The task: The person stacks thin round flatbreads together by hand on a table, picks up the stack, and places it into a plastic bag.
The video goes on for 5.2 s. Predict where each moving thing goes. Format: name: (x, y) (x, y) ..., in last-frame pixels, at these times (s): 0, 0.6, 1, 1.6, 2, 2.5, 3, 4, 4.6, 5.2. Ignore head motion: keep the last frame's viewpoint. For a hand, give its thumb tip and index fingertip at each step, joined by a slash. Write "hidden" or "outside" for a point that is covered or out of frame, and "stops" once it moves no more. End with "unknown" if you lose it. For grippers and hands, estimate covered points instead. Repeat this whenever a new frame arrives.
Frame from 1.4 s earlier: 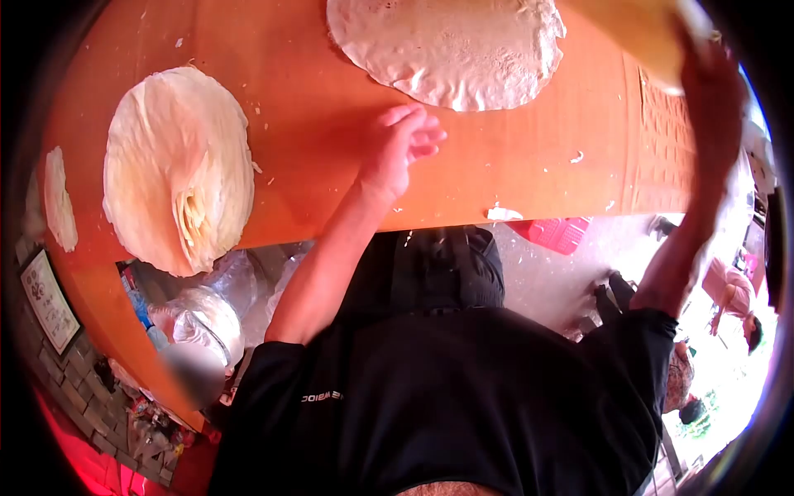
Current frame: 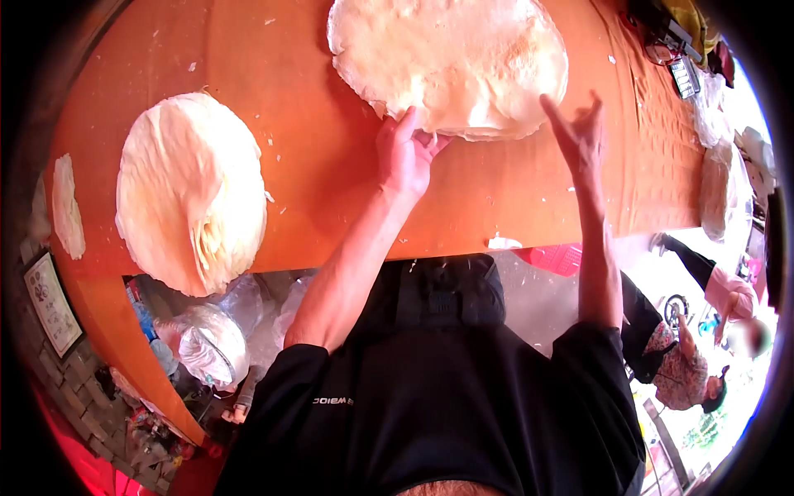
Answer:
stack of round flatbreads: (447, 60) (482, 103) (412, 110) (327, 87) (177, 218) (195, 215) (191, 220) (152, 220) (175, 200) (175, 198)
left hand: (414, 105)/(423, 105) (317, 106)/(353, 90) (317, 142)/(318, 136) (186, 172)/(189, 165) (140, 269)/(140, 262) (136, 268)/(145, 245) (135, 274)/(141, 249) (128, 243)/(138, 229) (119, 222)/(129, 199) (118, 237)/(132, 211)
right hand: (535, 99)/(572, 96) (538, 51)/(531, 22) (516, 78)/(511, 76) outside (181, 150)/(194, 139) (209, 131)/(216, 121) (214, 130)/(217, 116) (176, 249)/(183, 199) (236, 181)/(254, 174) (257, 178)/(272, 166)

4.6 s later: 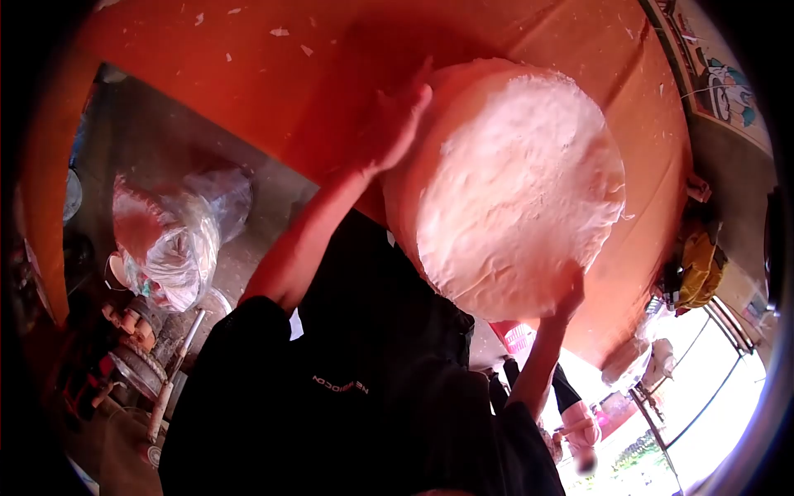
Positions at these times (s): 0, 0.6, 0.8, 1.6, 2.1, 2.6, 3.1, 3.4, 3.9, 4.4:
stack of round flatbreads: (511, 188) (505, 181) (507, 182) (532, 217) (546, 219) (549, 213) (525, 243) (500, 225) (493, 185) (495, 207)
left hand: (431, 91)/(433, 69) (386, 95)/(420, 85) (429, 136)/(417, 100) (506, 240)/(530, 187) (501, 239)/(537, 193) (516, 242)/(532, 186) (402, 242)/(377, 216) (439, 258)/(419, 236) (428, 257)/(385, 242) (445, 277)/(441, 275)
right hand: (580, 268)/(566, 254) (577, 269)/(567, 255) (575, 258)/(569, 244) (534, 269)/(584, 240) (517, 282)/(551, 241) (561, 216)/(587, 182) (625, 238)/(629, 192) (579, 123)/(577, 95) (567, 92)/(558, 78) (563, 104)/(549, 98)

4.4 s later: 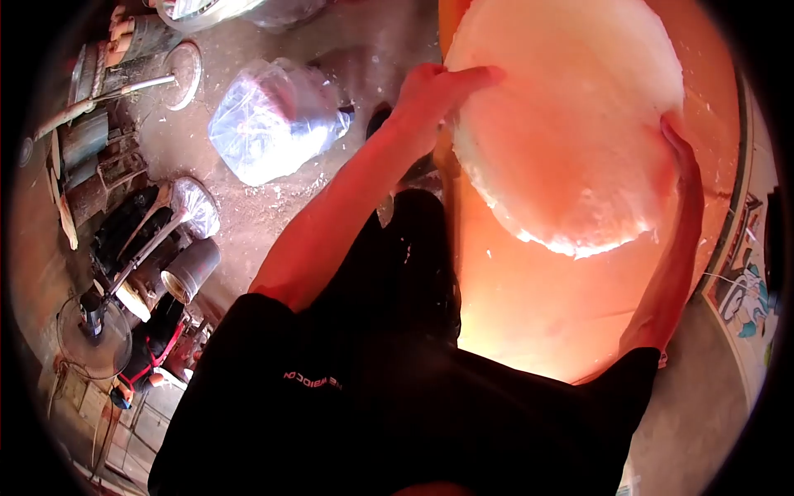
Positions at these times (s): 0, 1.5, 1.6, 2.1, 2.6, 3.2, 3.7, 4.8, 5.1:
stack of round flatbreads: (564, 118) (523, 131) (522, 122) (522, 123) (469, 143) (236, 137) (241, 136) (264, 151) (233, 143)
left hand: (496, 79)/(479, 93) (411, 72)/(433, 73) (412, 75)/(429, 73) (409, 68)/(441, 68) (338, 100)/(369, 77) (199, 174)/(209, 166) (209, 168)/(220, 160) (237, 188)/(249, 175) (207, 182)/(210, 182)
right hand: (665, 122)/(652, 118) (637, 161)/(621, 146) (639, 161)/(625, 143) (644, 177)/(627, 151) (623, 189)/(599, 167) (265, 99)/(270, 91) (263, 105)/(270, 99) (326, 131)/(345, 102) (256, 107)/(263, 99)

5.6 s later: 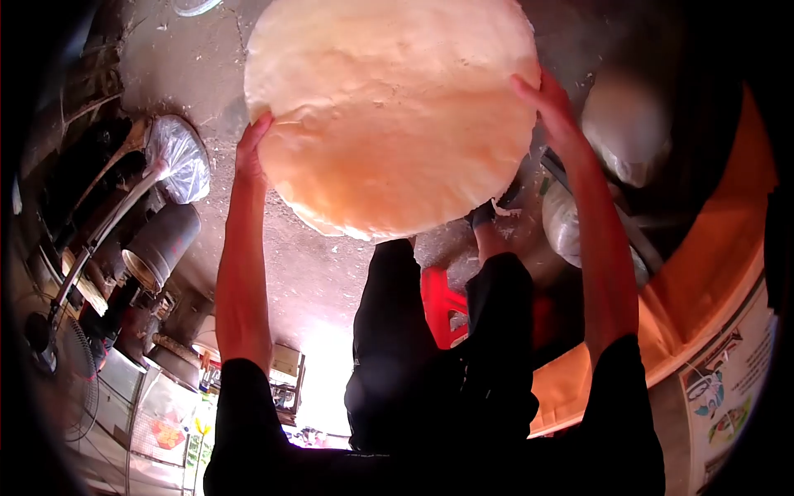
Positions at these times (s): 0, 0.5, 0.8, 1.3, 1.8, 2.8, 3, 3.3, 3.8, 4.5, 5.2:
stack of round flatbreads: (391, 105) (404, 94) (428, 89) (411, 96) (405, 100) (398, 109) stops
clear plastic bag: (394, 86) (394, 86) (394, 86) (493, 97) (478, 112) (434, 239) (441, 237) (444, 238) (474, 127) outside outside
left hand: (266, 119)/(289, 113) (445, 66)/(442, 11) (446, 63)/(445, 14) (451, 63)/(443, 12) (453, 64)/(446, 13) (415, 200)/(400, 173) (404, 182)/(387, 163) (312, 172)/(313, 162) (264, 113)/(276, 106) (263, 63)/(275, 61) (257, 48)/(262, 42)
right hand: (514, 81)/(515, 64) (406, 177)/(423, 113) (450, 174)/(466, 133) (542, 123)/(529, 128) (512, 134)/(502, 141) (474, 178)/(446, 170) (512, 168)/(483, 152) (544, 70)/(516, 56) (526, 13)/(502, 11) outside outside

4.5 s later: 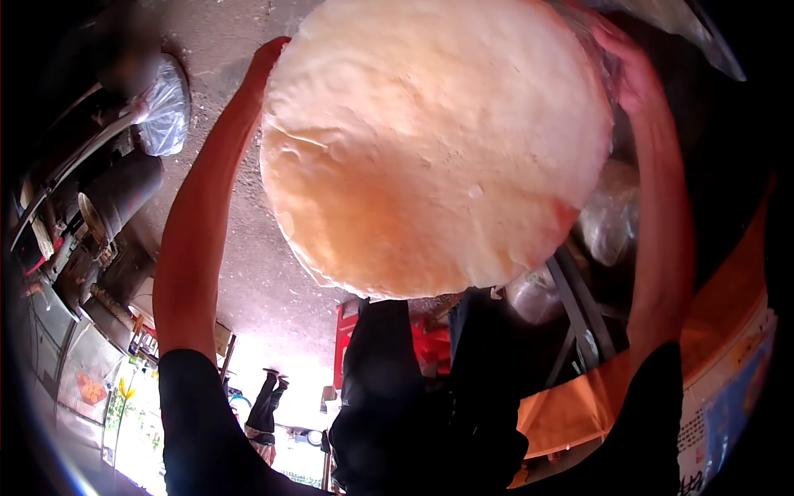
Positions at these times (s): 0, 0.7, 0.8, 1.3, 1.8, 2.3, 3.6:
clear plastic bag: (593, 60) (582, 43) (294, 1) (271, 52) (256, 131) (583, 194) (448, 211)
left hand: (296, 41)/(309, 43) (300, 22)/(307, 16) (297, 24)/(301, 16) (254, 93)/(238, 83) (281, 207)/(291, 191) (329, 245)/(329, 223) (249, 245)/(270, 231)
right hand: (589, 19)/(566, 9) outside outside (590, 21)/(597, 19) (600, 128)/(586, 130) (599, 194)/(570, 181) (548, 267)/(546, 260)

